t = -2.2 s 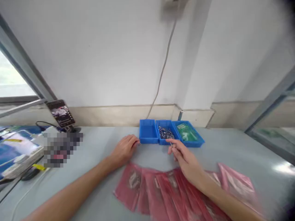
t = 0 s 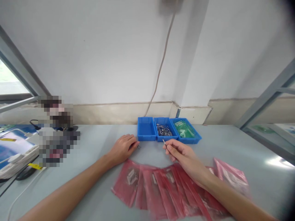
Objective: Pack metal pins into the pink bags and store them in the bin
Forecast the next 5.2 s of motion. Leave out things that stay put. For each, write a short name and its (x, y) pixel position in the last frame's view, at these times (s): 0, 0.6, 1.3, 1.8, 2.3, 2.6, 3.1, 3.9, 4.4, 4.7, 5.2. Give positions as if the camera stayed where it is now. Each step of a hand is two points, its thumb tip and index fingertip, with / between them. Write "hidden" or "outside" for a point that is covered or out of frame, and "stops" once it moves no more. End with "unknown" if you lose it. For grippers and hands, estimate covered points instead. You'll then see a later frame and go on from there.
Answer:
small metal pin: (164, 142) (161, 149) (161, 149) (160, 149) (163, 146) (165, 143) (166, 142) (166, 141) (163, 144) (164, 143) (167, 140)
right hand: (167, 143)/(164, 148) (165, 150)/(166, 152) (165, 150)/(165, 152) (165, 150)/(165, 152) (167, 146)/(165, 151) (169, 144)/(167, 147) (170, 143)/(169, 146) (169, 143)/(168, 146) (168, 146)/(168, 148) (170, 143)/(167, 150) (170, 143)/(171, 146)

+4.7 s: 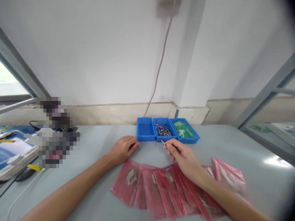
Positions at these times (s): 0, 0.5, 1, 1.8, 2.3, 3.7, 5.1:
small metal pin: hidden hidden hidden hidden (152, 160) (167, 148) (164, 144)
left hand: (138, 144)/(134, 149) (138, 144)/(134, 149) (138, 144)/(134, 149) (139, 143)/(136, 149) (147, 157)/(147, 158) (140, 146)/(139, 149) (140, 147)/(137, 151)
right hand: (168, 143)/(166, 150) (169, 142)/(170, 145) (169, 142)/(171, 147) (168, 139)/(163, 137) (155, 160)/(152, 160) (166, 143)/(168, 147) (165, 145)/(168, 148)

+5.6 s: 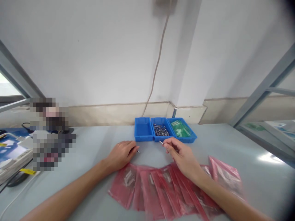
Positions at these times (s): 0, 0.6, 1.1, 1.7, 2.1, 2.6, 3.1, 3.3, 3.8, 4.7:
small metal pin: (161, 143) (163, 141) (163, 145) (161, 140) (159, 148) (161, 142) (166, 137) hidden hidden hidden
small metal pin: (138, 152) (138, 153) (139, 153) (139, 153) (139, 153) (139, 153) (139, 153) (139, 153) (143, 154) (162, 146)
right hand: (165, 143)/(164, 147) (165, 143)/(166, 146) (164, 145)/(165, 148) (165, 143)/(164, 147) (163, 147)/(163, 150) (164, 141)/(163, 149) (168, 137)/(170, 145) (170, 135)/(165, 134) (156, 159)/(152, 161) (165, 146)/(165, 148)

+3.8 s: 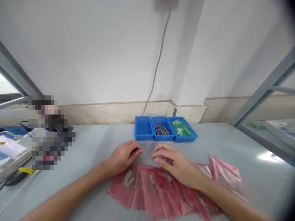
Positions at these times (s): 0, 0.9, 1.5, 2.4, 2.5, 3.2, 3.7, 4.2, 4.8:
small metal pin: (143, 153) (163, 145) (169, 145) (168, 137) (167, 137) (158, 147) (163, 140) (161, 140) hidden
right hand: (157, 158)/(153, 160) (165, 145)/(166, 147) (169, 142)/(171, 144) (170, 138)/(165, 134) (170, 139)/(165, 132) (164, 147)/(162, 150) (166, 140)/(162, 145) (164, 141)/(164, 145) (174, 133)/(168, 134)

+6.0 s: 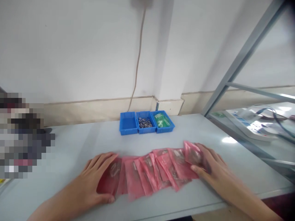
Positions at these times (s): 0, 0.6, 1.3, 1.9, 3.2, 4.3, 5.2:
bunch of pink bags: (148, 173) (151, 173) (132, 163) (132, 163) stops
pink bag with pins: (195, 155) (186, 163) (164, 161) (144, 160) (139, 129) (136, 134) (135, 129)
left hand: (112, 195)/(117, 156) (131, 193)/(125, 160) (131, 180)/(128, 144) (138, 156)/(136, 140) (129, 134)/(139, 129) (132, 136)/(131, 138) (125, 138)/(136, 132)
right hand: (194, 163)/(195, 144) (181, 188)/(179, 152) (131, 182)/(139, 147) (140, 151)/(137, 144) (147, 128)/(150, 128) (144, 135)/(144, 136) (147, 134)/(141, 134)

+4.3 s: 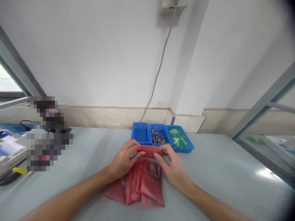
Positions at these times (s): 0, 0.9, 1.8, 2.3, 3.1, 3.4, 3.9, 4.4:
pink bag with pins: (149, 151) (148, 146) (152, 150) (152, 154) (150, 154) (150, 154) (154, 154) (153, 158)
left hand: (143, 151)/(142, 153) (136, 151)/(148, 148) (140, 151)/(144, 151) (144, 155)/(143, 158) (141, 150)/(141, 156) (144, 154)/(144, 154) (144, 163)/(149, 151) (146, 170)/(149, 161)
right hand: (157, 153)/(157, 153) (160, 152)/(154, 151) (160, 149)/(157, 151) (160, 148)/(160, 151) (160, 151)/(156, 152) (160, 151)/(157, 150) (161, 149)/(160, 149) (159, 150)/(158, 148)

